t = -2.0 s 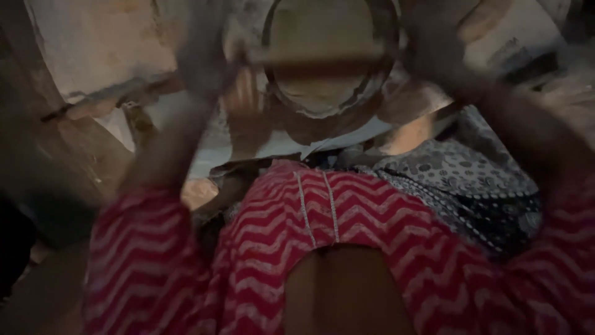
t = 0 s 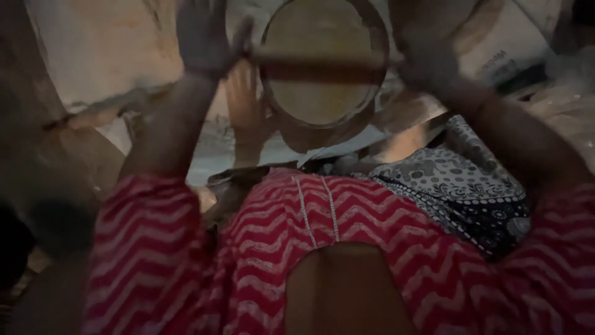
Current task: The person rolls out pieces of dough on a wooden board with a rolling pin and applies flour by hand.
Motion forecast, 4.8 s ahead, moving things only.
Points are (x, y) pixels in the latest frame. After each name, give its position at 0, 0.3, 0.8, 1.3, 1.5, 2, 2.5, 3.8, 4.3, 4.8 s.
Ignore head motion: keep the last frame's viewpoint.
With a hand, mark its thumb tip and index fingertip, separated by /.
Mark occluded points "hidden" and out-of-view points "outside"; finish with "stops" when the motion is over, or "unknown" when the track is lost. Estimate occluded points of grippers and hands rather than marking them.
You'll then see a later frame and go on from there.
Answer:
thin wooden rolling pin: (321, 59) (306, 128) (308, 125) (317, 78) (301, 126) (309, 138) (316, 50) (318, 56) (305, 136) (318, 81)
flat yellow dough round: (321, 60) (315, 63) (321, 77) (317, 70) (317, 64) (328, 74) (321, 77) (319, 58) (312, 52) (317, 66)
left hand: (246, 49)/(224, 7) (297, 108)/(290, 61) (309, 100)/(299, 62) (247, 82)/(235, 48) (274, 115)/(264, 78) (348, 92)/(342, 53) (239, 16)/outside (240, 23)/outside (328, 99)/(349, 63) (261, 50)/(241, 9)
right hand: (391, 69)/(400, 52) (375, 134)/(374, 126) (384, 120)/(390, 114) (392, 79)/(400, 58) (377, 126)/(383, 120) (382, 127)/(387, 123) (390, 45)/(408, 32) (399, 53)/(405, 36) (370, 127)/(369, 118) (379, 82)/(391, 65)

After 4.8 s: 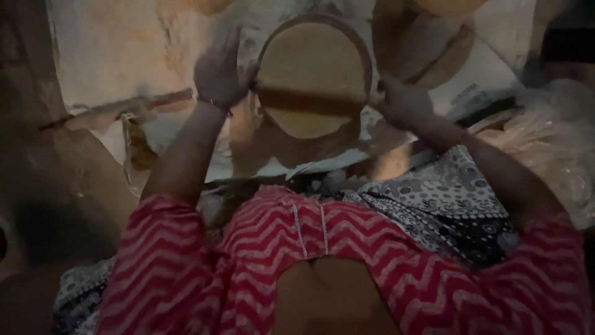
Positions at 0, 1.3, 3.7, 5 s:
thin wooden rolling pin: (311, 94) (300, 151) stops
flat yellow dough round: (311, 80) (297, 72) hidden hidden
left hand: (258, 60)/(242, 20) (282, 62)/(272, 35) (320, 93)/(321, 53) (319, 92)/(319, 52)
right hand: (370, 100)/(382, 85) (322, 93)/(309, 74) unknown

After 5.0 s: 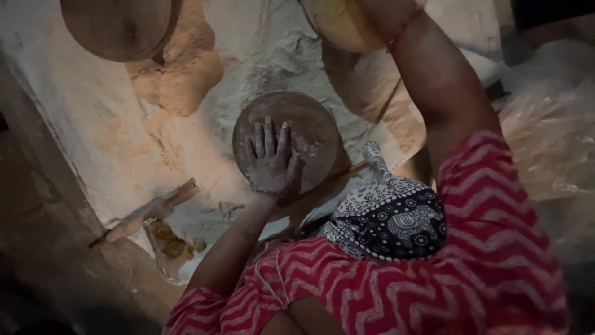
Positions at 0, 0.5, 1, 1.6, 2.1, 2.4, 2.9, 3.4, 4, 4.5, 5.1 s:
yellow dough portion: hidden hidden hidden hidden (158, 253) (170, 259) (182, 247) (184, 333) (192, 329) (195, 315) (212, 320)
left hand: (297, 155)/(285, 125) (296, 157)/(283, 125) (292, 157)/(276, 124) (255, 177)/(236, 160) (173, 257)/(162, 252) (175, 263)/(170, 259) (187, 246)/(188, 245) (184, 289)/(189, 281) (185, 306)/(198, 291) (186, 291)/(207, 273) (188, 295)/(216, 272)

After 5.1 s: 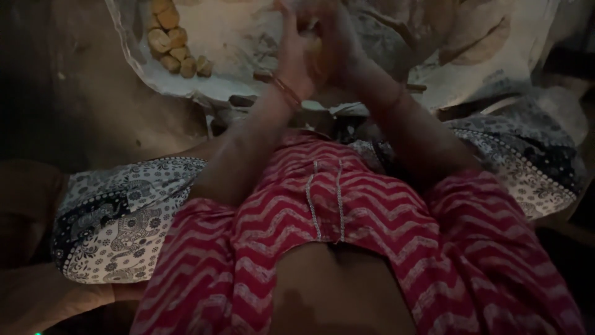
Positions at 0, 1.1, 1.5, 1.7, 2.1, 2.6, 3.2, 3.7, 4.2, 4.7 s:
thin wooden rolling pin: (340, 83) (340, 83) (340, 83) (340, 83) (340, 83) (340, 83) (340, 83) (340, 83) (340, 83) (355, 73)
yellow dough portion: (316, 51) (410, 1) (405, 5) (405, 5) (410, 6) outside outside outside outside hidden
small dough scrap: (204, 66) (268, 25) (321, 11) (325, 10) (240, 33) (205, 52) (205, 52) (205, 52) (205, 52) hidden
left hand: (281, 8)/(332, 4) (263, 22)/(264, 12) (314, 15)/(319, 19) (318, 16)/(322, 15) (265, 21)/(257, 23) (295, 11)/outside (299, 10)/outside (295, 6)/outside outside outside
right hand: (299, 41)/(301, 27) (338, 23)/outside (323, 26)/(326, 8) (332, 25)/(339, 13) (419, 11)/(424, 4) (376, 34)/(396, 6) (351, 30)/outside outside (456, 39)/(448, 39) (456, 74)/(453, 66)

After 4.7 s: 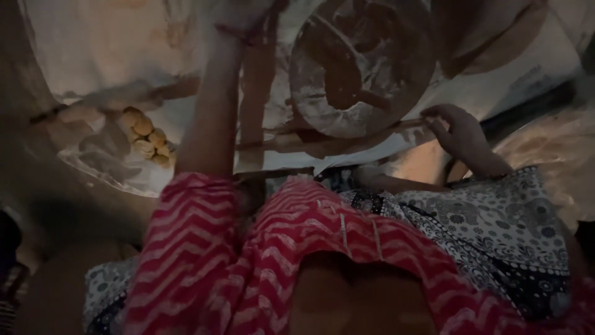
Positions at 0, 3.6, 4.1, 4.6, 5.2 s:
thin wooden rolling pin: (330, 136) (342, 104) (341, 99) (322, 148) (311, 168)
yellow dough portion: hidden (357, 62) (361, 60) (352, 40) (351, 102)
left hand: (275, 11)/outside (280, 70)/(276, 31) (278, 93)/(273, 53) (361, 34)/(349, 20) (321, 130)/(334, 115)
right hand: (429, 122)/(425, 113) (410, 103)/(422, 53) (415, 117)/(424, 95) (386, 160)/(388, 150) (383, 175)/(380, 160)

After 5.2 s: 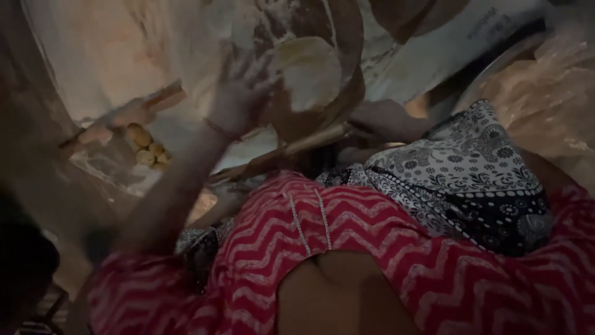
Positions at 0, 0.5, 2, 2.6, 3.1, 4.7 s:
thin wooden rolling pin: (293, 149) (301, 141) (302, 80) (303, 115) (293, 43) (305, 10)
yellow dough portion: (305, 73) (271, 24) (310, 29) (296, 59) (289, 61) (315, 49)
left hand: (280, 101)/(287, 84) (299, 42)/(300, 3) (243, 71)/(226, 32) (313, 75)/(302, 35) (219, 27)/(203, 2) (231, 32)/(211, 6)
right hand: (354, 135)/(349, 122) (364, 127)/(362, 118) (373, 83)/(373, 73) (375, 104)/(380, 100) (390, 21)/(395, 11) (399, 6)/outside

